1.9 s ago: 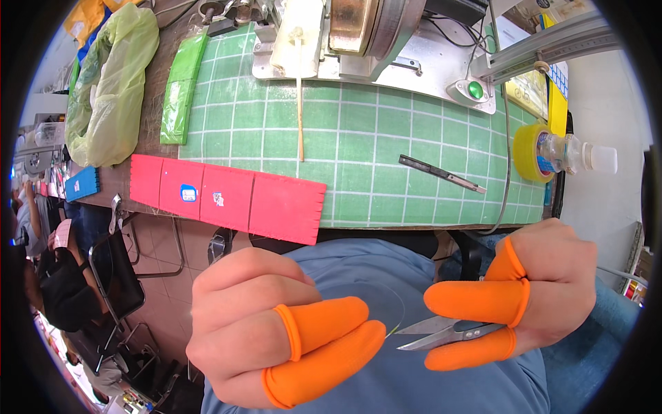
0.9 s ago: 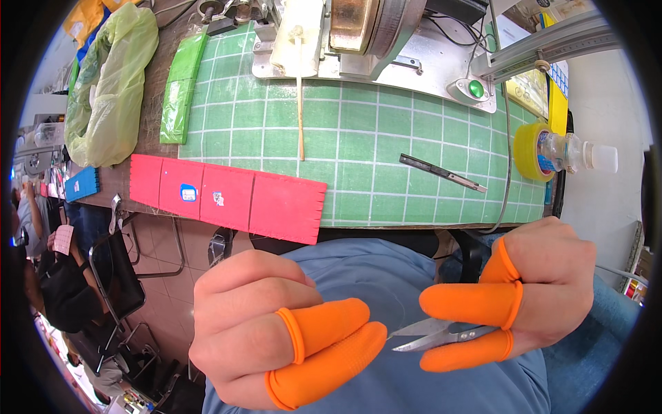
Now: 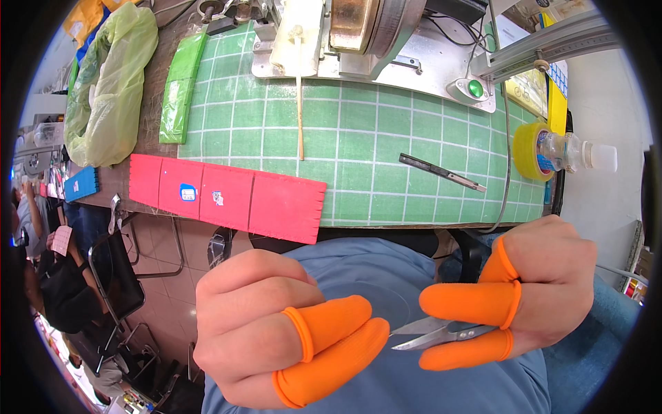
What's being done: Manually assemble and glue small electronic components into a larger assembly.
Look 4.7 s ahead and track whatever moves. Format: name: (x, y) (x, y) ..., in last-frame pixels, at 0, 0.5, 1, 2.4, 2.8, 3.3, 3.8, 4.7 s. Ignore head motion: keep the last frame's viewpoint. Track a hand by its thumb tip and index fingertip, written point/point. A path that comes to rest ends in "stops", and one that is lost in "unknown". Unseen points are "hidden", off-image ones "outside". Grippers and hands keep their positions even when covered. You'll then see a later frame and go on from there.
small metal thread snips: (454, 330) (452, 324) (449, 320) (450, 319) (448, 318) stops
left hand: (345, 361)/(374, 325) (351, 358)/(376, 322) (346, 357)/(372, 319) (351, 350)/(360, 330) (354, 352)/(365, 329) (359, 355)/(369, 328) (352, 354)/(362, 328) (353, 350)/(361, 330)
right hand: (434, 360)/(439, 294) (430, 352)/(439, 288) (428, 351)/(429, 289) (430, 349)/(424, 282) (428, 351)/(421, 287) (428, 350)/(425, 286) stops

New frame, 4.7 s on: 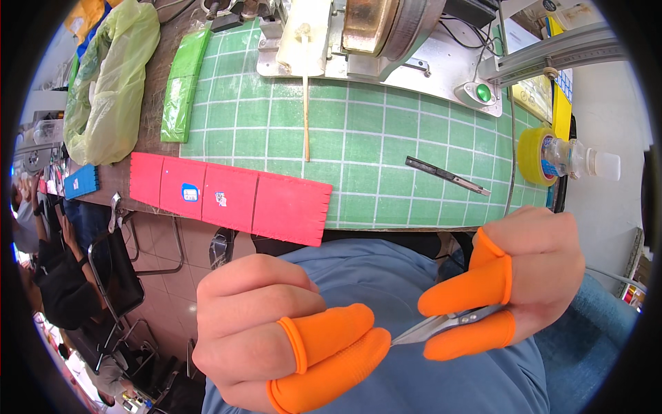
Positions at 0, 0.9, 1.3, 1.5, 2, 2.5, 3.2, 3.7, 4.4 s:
small metal thread snips: (455, 320) (483, 174) (474, 168) stops
white squeeze glue bottle with teal nozzle: (598, 165) (598, 165) (598, 165) (591, 157) (597, 250) (541, 217) (528, 217) (527, 212) (522, 219)
thin clear line with small hook: (395, 344) (360, 326) (370, 329) (361, 338) (418, 338) (408, 330) (405, 332) stops
left hand: (361, 355)/(371, 337) (341, 343)/(342, 317) (362, 335)/(359, 315) (347, 345)/(357, 322) (385, 352)/(391, 328) (373, 341)/(383, 323) (370, 349)/(379, 323) (369, 350)/(378, 325) (367, 346)/(377, 329)
right hand: (432, 351)/(433, 289) (461, 182)/(476, 162) (546, 170)/(564, 164) (603, 162)/(610, 158) (618, 268)/(603, 200) (599, 221)/(516, 165) (587, 211)/(494, 165) (601, 207)/(507, 161) (584, 214)/(493, 168)

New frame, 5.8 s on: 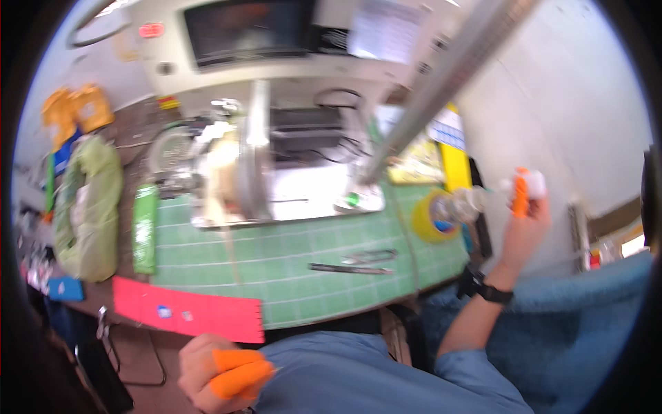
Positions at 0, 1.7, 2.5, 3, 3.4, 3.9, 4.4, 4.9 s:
white squeeze glue bottle with teal nozzle: (528, 186) (500, 201) (495, 201) stops
left hand: (277, 360)/(268, 353) (282, 343)/(269, 338) (272, 344)/(257, 338) (273, 351)/(259, 344) (277, 360)/(265, 363) (286, 362)/(276, 364) (290, 366)/(279, 365) (290, 354)/(278, 345)
right hand: (523, 186)/(527, 175) (528, 209)/(529, 197) (290, 340)/(277, 324) (288, 354)/(278, 334) (286, 360)/(276, 343) (297, 375)/(291, 362) (299, 367)/(298, 357) (298, 355)/(305, 344)

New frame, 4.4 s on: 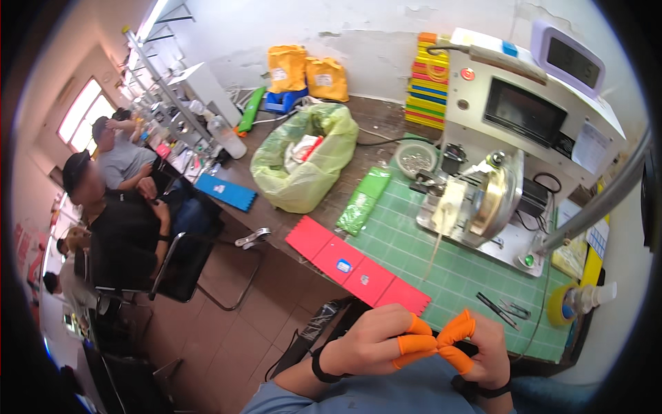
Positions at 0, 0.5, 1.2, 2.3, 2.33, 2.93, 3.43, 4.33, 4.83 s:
left hand: (432, 348)/(434, 340) (435, 340)/(441, 326) (425, 325)/(429, 311) (414, 334)/(420, 322) (412, 334)/(418, 323) (234, 291)/(230, 273) (371, 343)/(385, 336) (373, 326)/(374, 318) (369, 328)/(374, 321)
right hand: (436, 352)/(444, 342) (439, 344)/(449, 337) (442, 327)/(441, 318) (423, 338)/(429, 327) (422, 338)/(427, 328) (411, 330)/(415, 293) (399, 326)/(399, 303) (399, 321)/(398, 301) (391, 325)/(394, 302)

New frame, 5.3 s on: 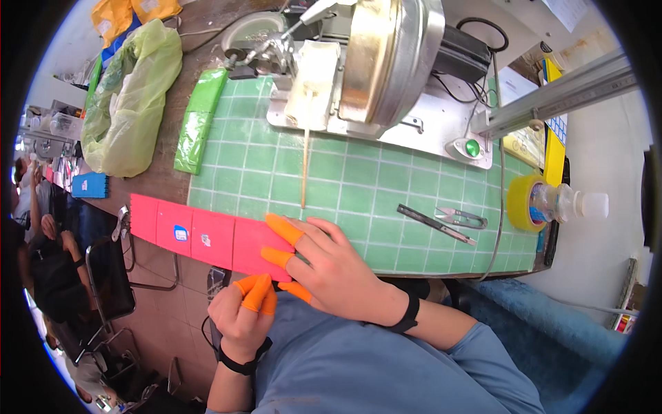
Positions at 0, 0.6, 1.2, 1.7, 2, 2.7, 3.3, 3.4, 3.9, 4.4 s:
red notched foam board: (212, 237) (206, 241) (198, 256) (130, 258) hidden hidden hidden hidden hidden hidden
left hand: (266, 286)/(265, 280) (250, 294)/(247, 281) (279, 340)/(286, 319) (74, 364)/(51, 313) (58, 336)/(40, 217) (172, 242)/(184, 249) (59, 290)/(54, 264) unknown
right hand: (288, 281)/(277, 257) (293, 277)/(280, 249) (289, 284)/(278, 245) (331, 274)/(305, 250) unknown

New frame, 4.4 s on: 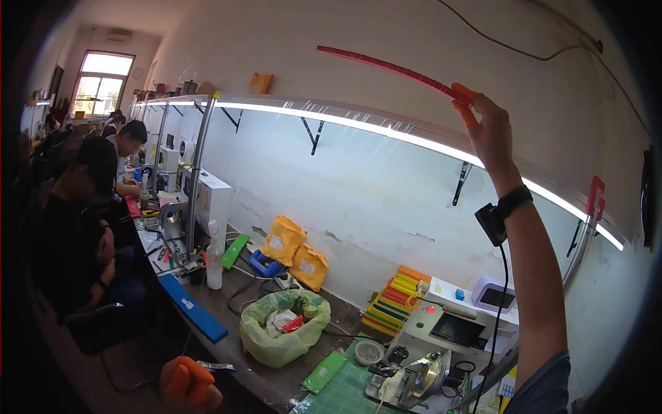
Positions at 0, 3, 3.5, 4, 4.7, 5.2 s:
left hand: (179, 363)/(207, 378) (200, 289)/(207, 272) unknown
right hand: (456, 103)/(459, 94) outside (510, 393)/(493, 374) (513, 399)/(490, 396) outside outside

